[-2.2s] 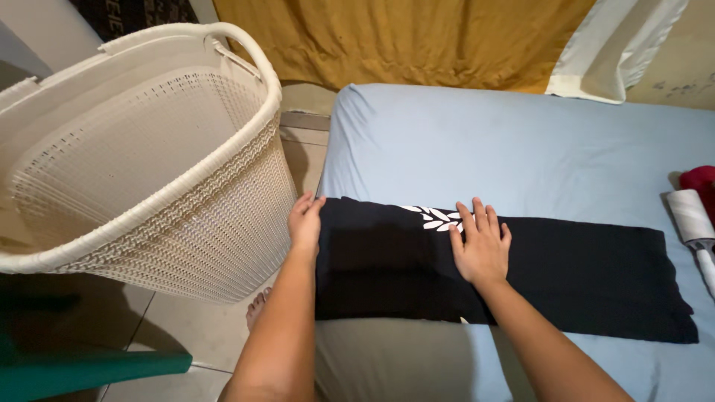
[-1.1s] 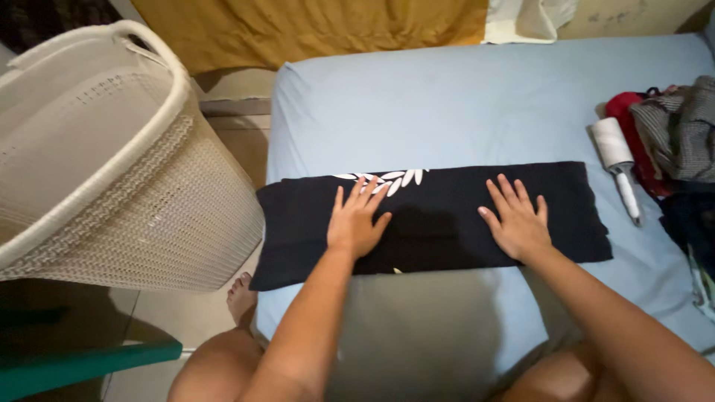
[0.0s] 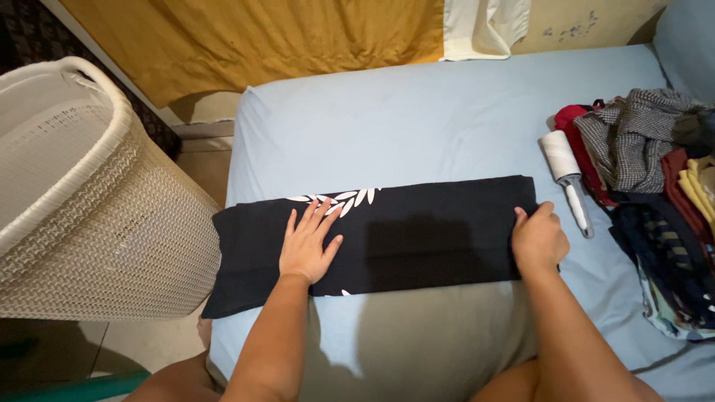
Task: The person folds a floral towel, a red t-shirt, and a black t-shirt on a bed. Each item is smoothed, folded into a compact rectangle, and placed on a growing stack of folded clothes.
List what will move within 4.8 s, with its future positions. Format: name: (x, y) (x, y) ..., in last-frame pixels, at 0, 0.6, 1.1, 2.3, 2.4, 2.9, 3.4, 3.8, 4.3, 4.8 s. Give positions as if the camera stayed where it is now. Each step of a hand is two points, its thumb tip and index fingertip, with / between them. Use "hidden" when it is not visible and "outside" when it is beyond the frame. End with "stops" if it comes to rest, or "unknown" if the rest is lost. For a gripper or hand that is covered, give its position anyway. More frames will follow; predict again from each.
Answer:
black t-shirt with white leaf print: (382, 240) (384, 244) (384, 244) (384, 244) (384, 244) (384, 244) (384, 244) (382, 247) (368, 247) (370, 245)
right hand: (517, 211)/(540, 215) (442, 223)/(451, 196) (430, 239)/(431, 211) (510, 232)/(503, 205) (472, 226)/(473, 196) (449, 226)/(464, 199) (426, 234)/(431, 207) (499, 196)/(503, 179) (500, 189)/(507, 186) (406, 219)/(412, 191)

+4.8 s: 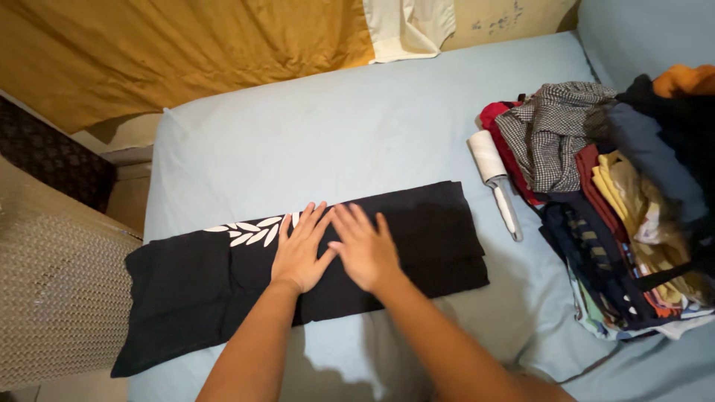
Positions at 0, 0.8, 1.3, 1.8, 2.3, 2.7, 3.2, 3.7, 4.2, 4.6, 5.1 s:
black t-shirt with white leaf print: (307, 265) (326, 258) (271, 270) (270, 274) (268, 266) (266, 268) (267, 270) (262, 271) (258, 277) stops
left hand: (339, 246)/(331, 208) (352, 266)/(333, 233) (285, 229)/(325, 216) (290, 253)/(277, 242) (281, 301)/(288, 295) (271, 292)/(274, 294) (310, 294)/(294, 297) (279, 300)/(270, 303) (354, 268)/(349, 245) (327, 266)/(299, 239) (286, 268)/(274, 255)
right hand: (338, 235)/(342, 205) (451, 215)/(491, 209) (309, 210)/(335, 190) (338, 245)/(341, 217) (335, 251)/(337, 222) (336, 250)/(340, 221) (337, 250)/(340, 220) (336, 252)/(339, 223) (339, 263)/(336, 224) (332, 258)/(333, 228) (333, 257)/(334, 228)

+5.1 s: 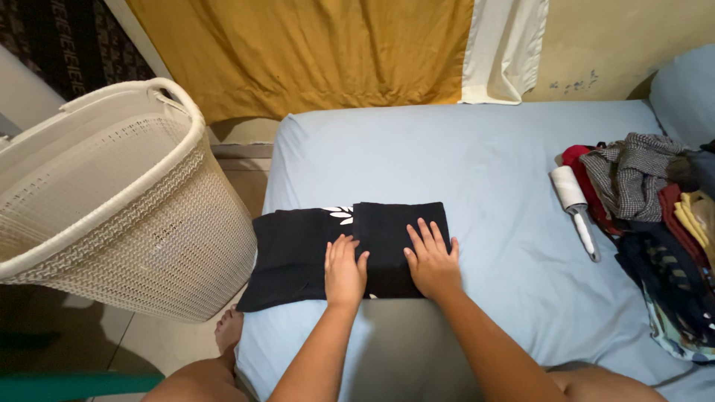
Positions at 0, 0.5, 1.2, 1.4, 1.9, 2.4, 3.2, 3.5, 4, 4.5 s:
black t-shirt with white leaf print: (349, 254) (349, 254) (349, 254) (349, 254) (349, 254) (349, 254) (349, 254) (355, 252) (399, 266) (343, 273)
left hand: (366, 253)/(356, 241) (371, 257)/(367, 247) (402, 255)/(415, 231) (380, 255)/(393, 225) (377, 247)/(368, 221) (378, 249)/(369, 223) (381, 246)/(371, 219) (378, 253)/(373, 222) (354, 253)/(364, 241) (314, 227)/(337, 233)
right hand: (407, 251)/(411, 226) (406, 251)/(409, 227) (407, 252)/(412, 226) (406, 250)/(409, 226) (393, 242)/(395, 215) (402, 221)/(408, 195) (405, 245)/(414, 219) (437, 249)/(462, 247) (480, 222)/(482, 206) (347, 259)/(352, 240)

